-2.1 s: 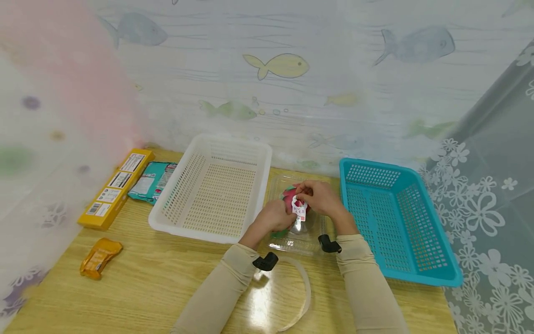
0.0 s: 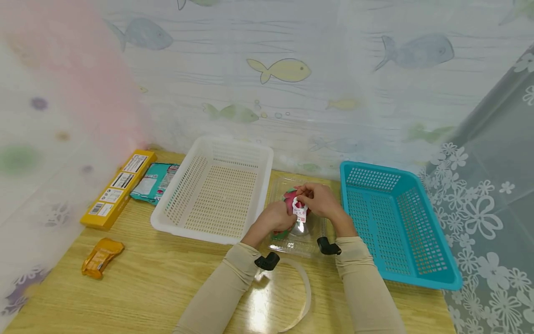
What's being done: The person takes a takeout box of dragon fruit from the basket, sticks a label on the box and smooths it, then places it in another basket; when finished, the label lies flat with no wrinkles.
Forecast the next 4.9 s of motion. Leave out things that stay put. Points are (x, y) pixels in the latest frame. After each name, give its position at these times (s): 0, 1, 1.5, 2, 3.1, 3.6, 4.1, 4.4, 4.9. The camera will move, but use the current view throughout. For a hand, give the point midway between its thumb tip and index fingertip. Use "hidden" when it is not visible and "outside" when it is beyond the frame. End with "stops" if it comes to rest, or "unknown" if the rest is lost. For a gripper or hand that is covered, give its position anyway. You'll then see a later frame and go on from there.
right hand: (295, 197) (297, 197) (299, 199) (299, 205) (318, 201) (313, 216) (307, 220) (304, 223) (304, 227)

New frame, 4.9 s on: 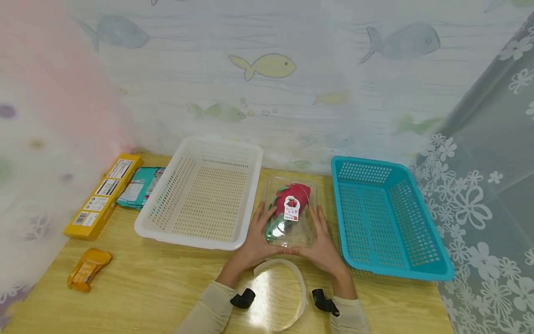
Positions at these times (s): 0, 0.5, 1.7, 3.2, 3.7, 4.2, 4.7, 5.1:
clear takeout box of dragon fruit: (290, 211) (290, 211) (294, 210) (313, 206) (332, 207) (350, 211) (365, 211) (374, 211)
white fruit label sticker: (291, 208) (291, 208) (294, 206) (315, 200) (334, 201) (351, 204) (367, 204) (377, 204)
left hand: (280, 228) (281, 230) (283, 229) (305, 228) (323, 229) (340, 231) (355, 230) (363, 228)
right hand: (296, 226) (297, 229) (299, 227) (324, 222) (344, 223) (362, 225) (379, 225) (388, 224)

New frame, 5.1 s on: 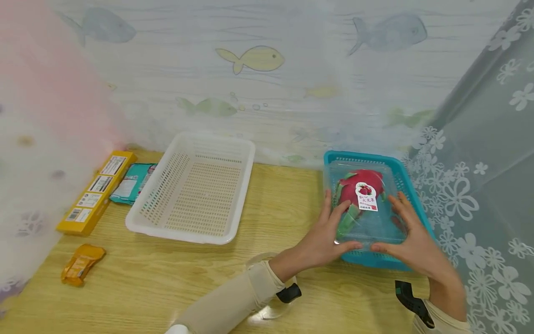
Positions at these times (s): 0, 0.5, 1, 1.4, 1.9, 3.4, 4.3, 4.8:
clear takeout box of dragon fruit: (362, 203) (370, 202) (373, 200) (373, 197) (370, 197) (366, 196) stops
white fruit label sticker: (366, 197) (374, 196) (378, 194) (378, 192) (375, 192) (370, 192) stops
left hand: (352, 221) (359, 216) (363, 212) (364, 209) (363, 209) stops
right hand: (377, 217) (384, 215) (386, 213) (385, 210) (384, 210) (376, 210) (374, 213) (373, 213)

